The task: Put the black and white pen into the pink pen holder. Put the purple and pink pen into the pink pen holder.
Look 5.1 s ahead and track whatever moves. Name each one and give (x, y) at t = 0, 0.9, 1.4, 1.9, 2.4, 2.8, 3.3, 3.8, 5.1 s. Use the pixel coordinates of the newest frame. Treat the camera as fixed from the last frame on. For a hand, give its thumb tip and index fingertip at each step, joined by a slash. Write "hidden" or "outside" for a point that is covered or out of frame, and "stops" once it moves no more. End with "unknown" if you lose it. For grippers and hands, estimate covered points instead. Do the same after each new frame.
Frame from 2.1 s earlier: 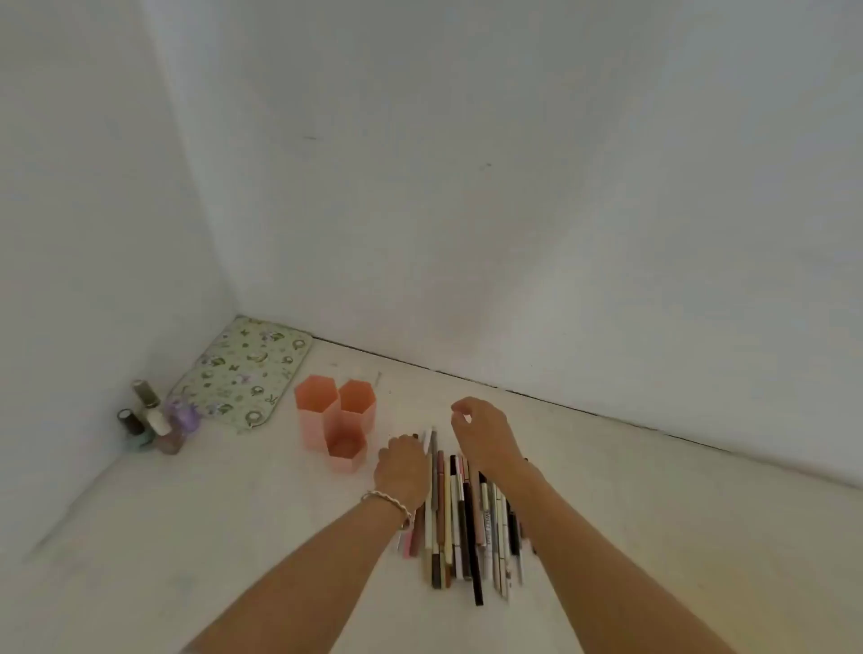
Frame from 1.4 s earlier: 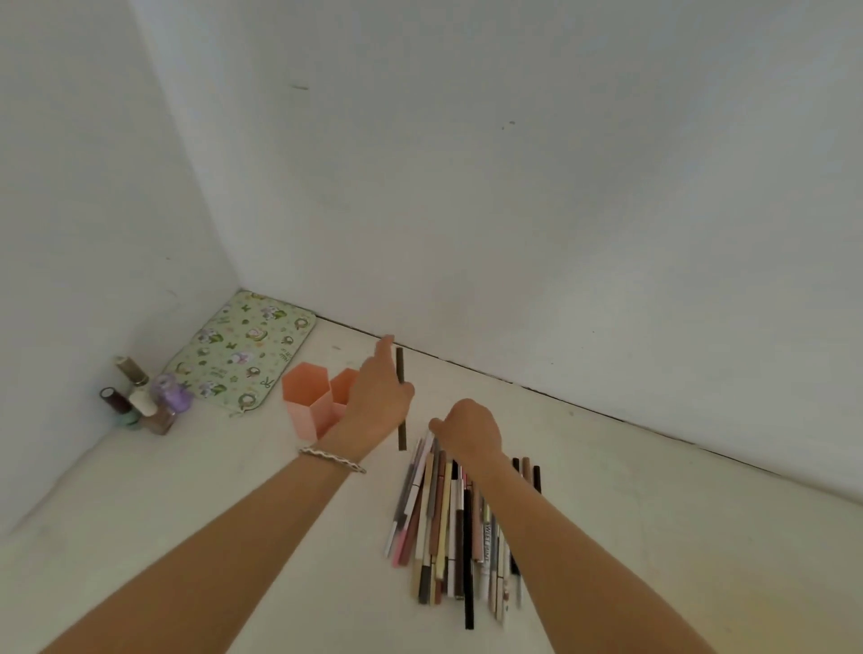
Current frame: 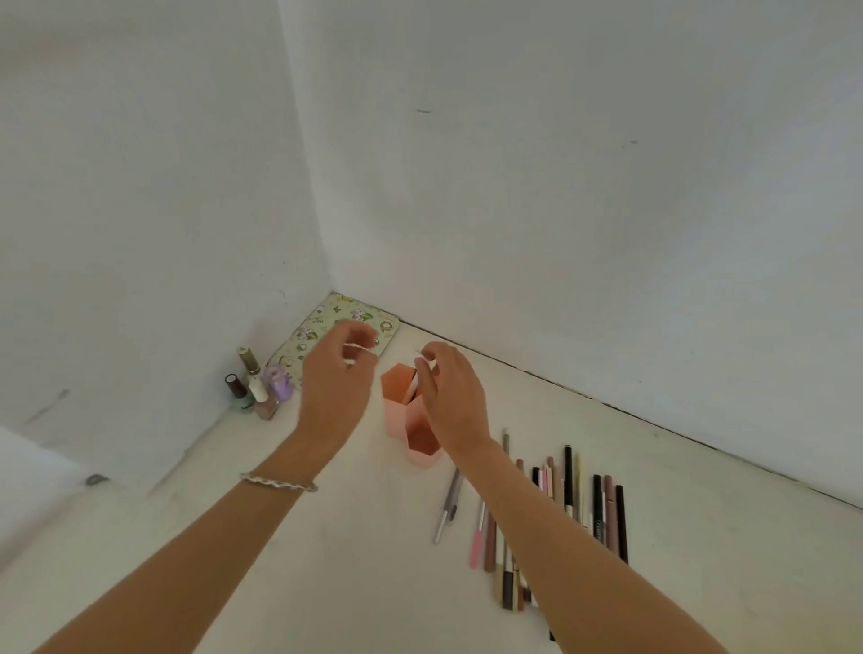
slim gray and silver pen: (446, 507) (433, 408) (423, 334) (406, 374) stops
long gray makeup pencil: (513, 498) (513, 498) (531, 428) (469, 344) hidden hidden hidden hidden hidden
purple makeup brush: (456, 499) (456, 499) (456, 499) (456, 499) (456, 499) (491, 457) (488, 375) (377, 328) (400, 375)
pink and silver makeup brush: (479, 529) (479, 529) (479, 529) (479, 529) (479, 529) (479, 529) (491, 511) (500, 394) (416, 393)
mauve brown makeup pen: (491, 537) (491, 537) (491, 537) (491, 537) (491, 537) (491, 537) (491, 537) (491, 537) (501, 496)
left hand: (362, 354)/(379, 336) (490, 431)/(491, 382) (428, 312)/(409, 257) (359, 359)/(366, 345) (416, 385)/(430, 379) (484, 460)/(481, 451) (489, 374)/(483, 352) (380, 331)/(356, 273) (503, 476)/(491, 481)
right hand: (424, 358)/(424, 349) (537, 409)/(531, 400) (533, 382)/(535, 375) (501, 315)/(508, 301) (471, 360)/(465, 340) (554, 390)/(543, 379) (508, 439)/(517, 454) (534, 349)/(528, 353) (588, 404)/(576, 387)

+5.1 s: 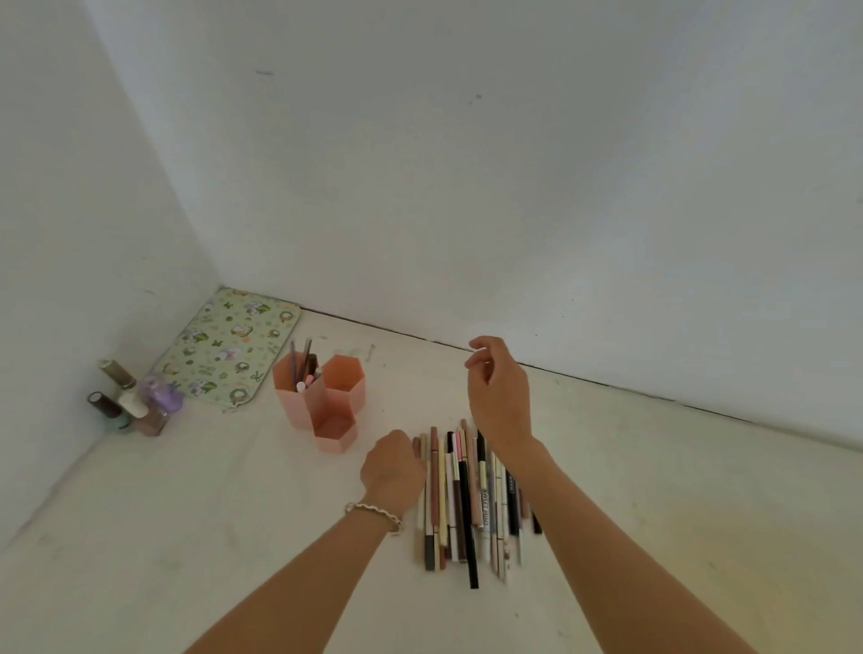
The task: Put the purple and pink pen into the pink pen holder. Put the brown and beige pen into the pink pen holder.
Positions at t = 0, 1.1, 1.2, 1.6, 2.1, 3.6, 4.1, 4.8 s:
mauve brown makeup pen: (417, 465) (359, 351) (282, 308) hidden hidden hidden hidden hidden
copper brown makeup pen: (434, 480) (433, 415) (431, 387) (348, 320) hidden hidden hidden hidden
cream pen with beige caps: (422, 496) (422, 496) (422, 496) (422, 496) (422, 496) (364, 388) (299, 371) (299, 371)
cream pen with gray cap: (429, 512) (429, 512) (429, 512) (429, 512) (429, 512) (410, 463) (313, 343) (286, 357)
left hand: (417, 446)/(407, 453) (356, 333)/(340, 292) (275, 296)/(252, 256) (239, 359)/(246, 336) (364, 417)/(378, 412) (365, 368)/(346, 303) (263, 354)/(261, 323) (238, 355)/(243, 316)
right hand: (483, 362)/(471, 348) (446, 366)/(445, 375) (454, 339)/(451, 347) (397, 290)/(392, 282) (375, 336)/(361, 316) (417, 426)/(415, 407) (366, 312)/(372, 286) (322, 336)/(314, 333)

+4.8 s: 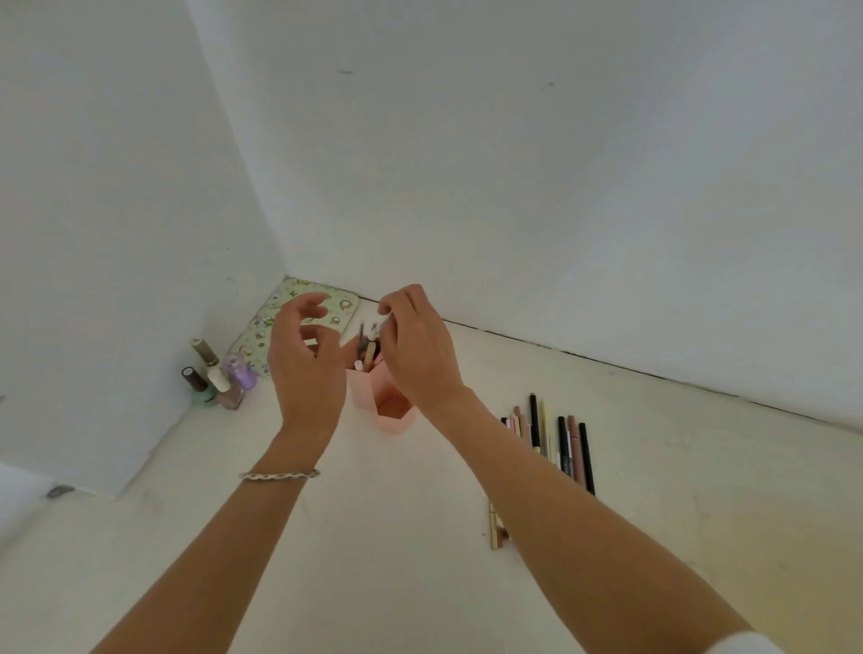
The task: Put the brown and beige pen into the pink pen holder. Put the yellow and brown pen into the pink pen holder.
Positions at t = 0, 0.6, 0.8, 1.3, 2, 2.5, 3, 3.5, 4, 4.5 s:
pale yellow makeup pen: (497, 481) (497, 481) (497, 481) (473, 398) (430, 364) (350, 330) (355, 361) stops
slim gold makeup pen: (492, 523) (492, 523) (492, 523) (492, 523) (490, 483) (454, 307) (373, 344) (372, 355) stops
reddish brown makeup pencil: (500, 535) (500, 535) (500, 535) (500, 535) (500, 535) (500, 535) (500, 535) (500, 535) (491, 477) (458, 414)
left hand: (319, 333)/(325, 297) (434, 394)/(445, 386) (484, 456)/(475, 454) (470, 410)/(468, 411) (432, 354)/(399, 297) (354, 331)/(344, 295) (274, 328)/(270, 296) (476, 437)/(475, 429) (485, 459)/(482, 453) (455, 398)/(435, 346)
right hand: (393, 318)/(384, 315) (470, 301)/(465, 267) (521, 333)/(511, 303) (534, 377)/(519, 370) (486, 416)/(493, 433) (477, 291)/(500, 257) (383, 319)/(378, 289) (500, 339)/(490, 305) (550, 377)/(536, 353) (493, 442)/(498, 441)

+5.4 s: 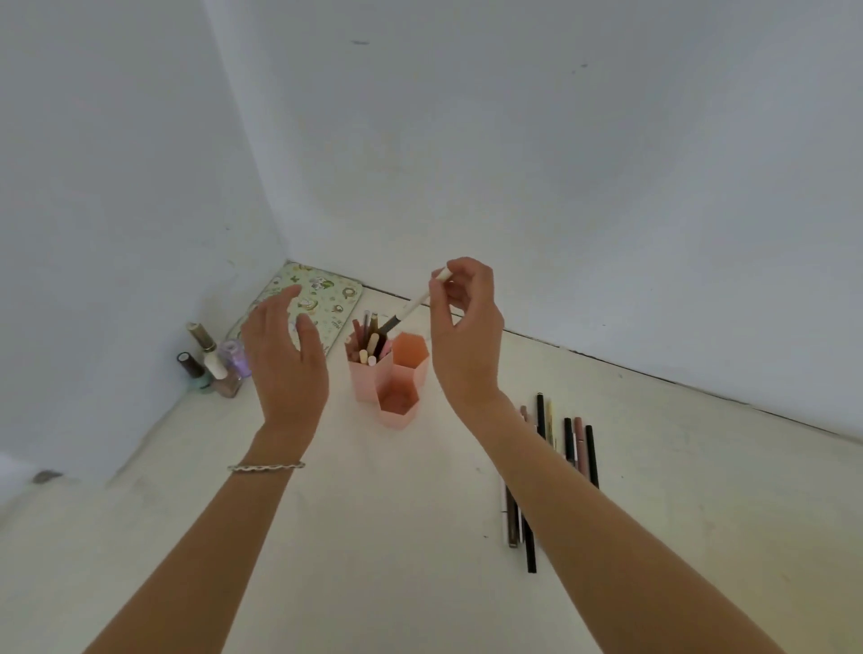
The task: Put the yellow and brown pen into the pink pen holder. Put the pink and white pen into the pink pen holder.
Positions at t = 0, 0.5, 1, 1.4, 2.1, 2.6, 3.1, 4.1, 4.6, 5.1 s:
dark brown pen with silver cap: (512, 512) (512, 512) (517, 510) (488, 426) (477, 442) (450, 424) (341, 286) hidden hidden hidden
slim pink and silver pen: (523, 438) (523, 438) (523, 438) (523, 438) (498, 437) (489, 434) (511, 335) (383, 330) stops
pinkish white makeup pen: (504, 510) (504, 510) (504, 510) (504, 510) (504, 510) (504, 510) (504, 510) (415, 444) (421, 358) (334, 302)
black makeup pen: hidden hidden (551, 466) (551, 466) (551, 466) (551, 466) (551, 466) (551, 466) (438, 468) (465, 342)
left hand: (298, 320)/(298, 293) (416, 360)/(424, 352) (520, 463)/(502, 458) (476, 395)/(465, 386) (468, 411)/(463, 396) (444, 392)/(437, 376) (323, 267)/(295, 232) (415, 445)/(402, 427) (416, 333)/(402, 299) (330, 293)/(317, 256)
right hand: (439, 284)/(445, 269) (452, 323)/(443, 305) (603, 390)/(583, 378) (550, 416)/(541, 425) (503, 455)/(505, 454) (497, 443)/(491, 427) (526, 322)/(552, 282) (470, 339)/(462, 306) (435, 424)/(439, 409) (478, 318)/(497, 284)

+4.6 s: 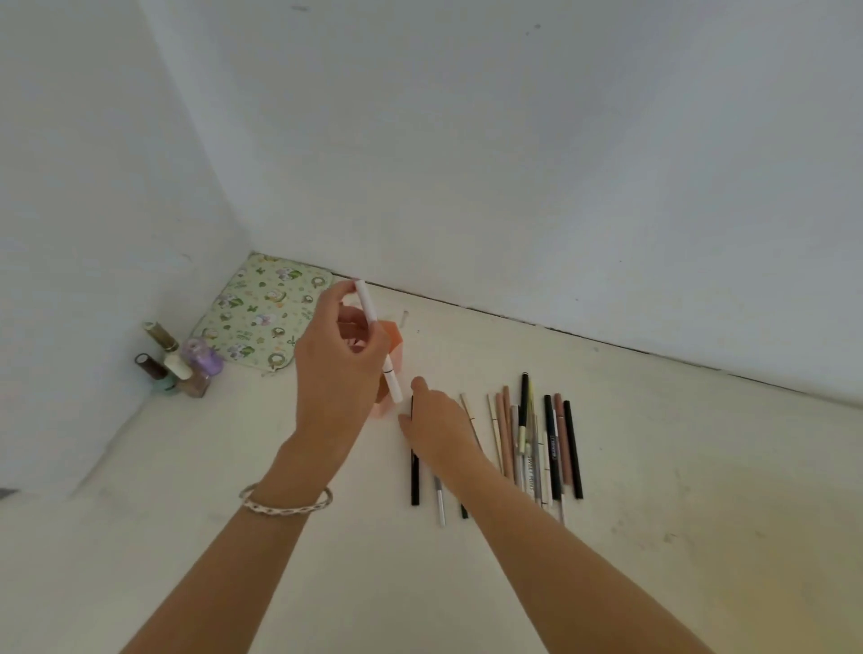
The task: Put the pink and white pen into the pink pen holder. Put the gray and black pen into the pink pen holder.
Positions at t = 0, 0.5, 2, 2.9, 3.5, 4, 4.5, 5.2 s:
pinkish white makeup pen: (379, 342) (287, 290) (324, 333) hidden hidden hidden hidden hidden
black makeup pen: (414, 453) (427, 323) (347, 327) (347, 327) (347, 327) (347, 327) (347, 327) hidden
slim gray and silver pen: (438, 492) (438, 492) (438, 492) (357, 327) (314, 339) (314, 339) (314, 339) hidden
dark green makeup pencil: (462, 507) (462, 507) (462, 507) (452, 429) (389, 286) (348, 296) (337, 314) hidden
long black makeup pen: (478, 476) (478, 476) (478, 476) (478, 476) (478, 476) (478, 476) (478, 476) (402, 300)
slim gold makeup pen: (469, 418) (469, 418) (469, 418) (469, 418) (469, 418) (469, 418) (469, 418) (498, 485)
left hand: (380, 318)/(362, 283) (288, 282)/(271, 243) (411, 405)/(413, 403) (359, 322)/(298, 246) (284, 319)/(264, 277) (269, 344)/(266, 305) (461, 415)/(443, 407) (401, 285)/(380, 229)
right hand: (411, 410)/(415, 394) (445, 299)/(462, 263) (426, 301)/(421, 269) (448, 370)/(455, 385) (440, 257)/(441, 241) (361, 271)/(359, 262) (480, 309)/(463, 291) (471, 411)/(460, 392)

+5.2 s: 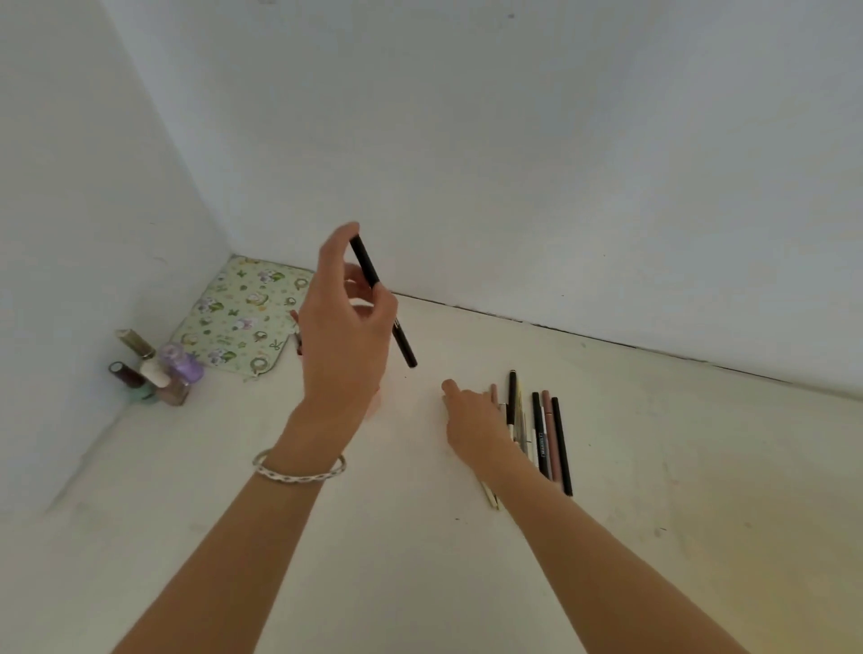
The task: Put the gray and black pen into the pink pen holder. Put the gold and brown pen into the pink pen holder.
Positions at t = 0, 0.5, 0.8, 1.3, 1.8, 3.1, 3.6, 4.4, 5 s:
long black makeup pen: (383, 301) (377, 317) stops
slim gold makeup pen: (485, 487) (438, 307) (400, 294) (382, 310) stops
slim gold makeup pen: (482, 457) (482, 457) (482, 457) (482, 457) (490, 446) hidden (371, 308) stops
rose beige makeup pen: hidden hidden hidden (495, 428) (495, 428) (430, 301) hidden hidden hidden
tan brown makeup pen: (496, 451) (496, 451) (496, 451) (496, 451) (496, 451) (496, 451) (496, 451) (459, 371) (383, 338)
black and gold makeup pen: (511, 403) (511, 403) (511, 403) (511, 403) (511, 403) (511, 403) (509, 407) (506, 411) (486, 309)
left hand: (380, 285)/(356, 228) (348, 302)/(353, 287) (318, 262)/(318, 218) (462, 406)/(458, 391) (492, 420)/(475, 410) (345, 278)/(352, 254) (428, 323)/(435, 309) (466, 324)/(456, 336) (356, 268)/(356, 259)
right hand: (460, 411)/(448, 392) (458, 284)/(475, 255) (415, 284)/(429, 258) (512, 308)/(507, 277) (550, 359)/(540, 343) (444, 292)/(457, 265) (470, 312)/(466, 285) (506, 379)/(522, 395) (499, 290)/(507, 268)

